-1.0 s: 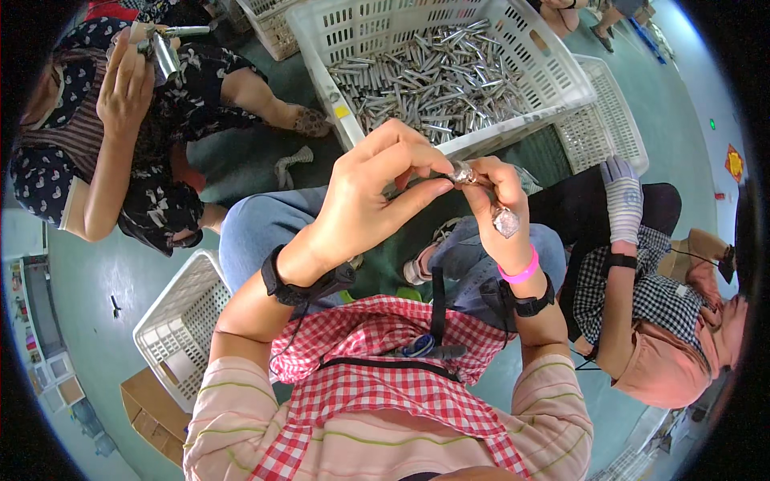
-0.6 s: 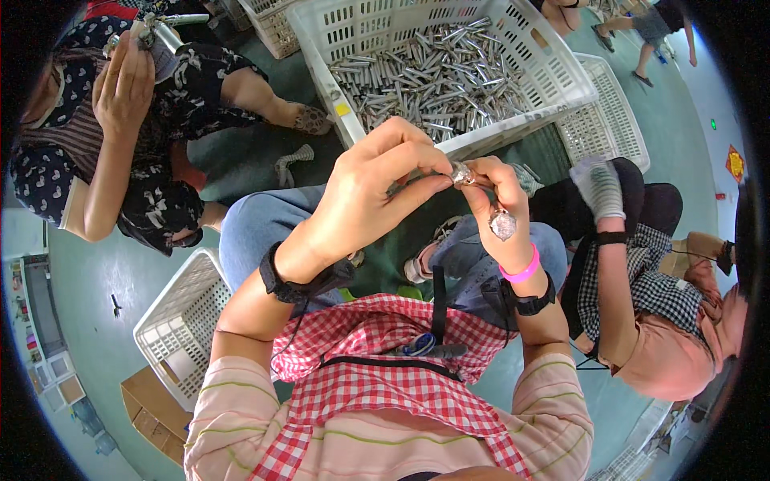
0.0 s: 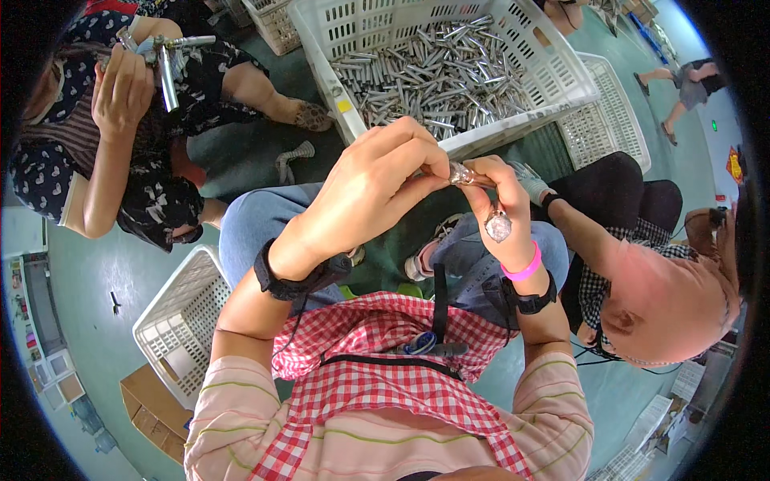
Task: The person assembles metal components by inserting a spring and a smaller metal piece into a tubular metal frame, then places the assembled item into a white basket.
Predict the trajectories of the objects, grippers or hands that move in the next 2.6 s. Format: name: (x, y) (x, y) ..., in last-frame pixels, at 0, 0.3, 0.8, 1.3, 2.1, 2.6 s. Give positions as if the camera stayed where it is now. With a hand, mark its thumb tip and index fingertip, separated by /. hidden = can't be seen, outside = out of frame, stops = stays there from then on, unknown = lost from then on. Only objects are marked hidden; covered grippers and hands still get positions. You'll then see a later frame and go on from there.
shiny tubular metal frame: (484, 197) (497, 188) (489, 197) stops
left hand: (432, 180)/(438, 167) (439, 195)/(428, 186) (435, 178)/(438, 166) (426, 178)/(437, 177) (432, 181)/(444, 176) (435, 184)/(445, 176)

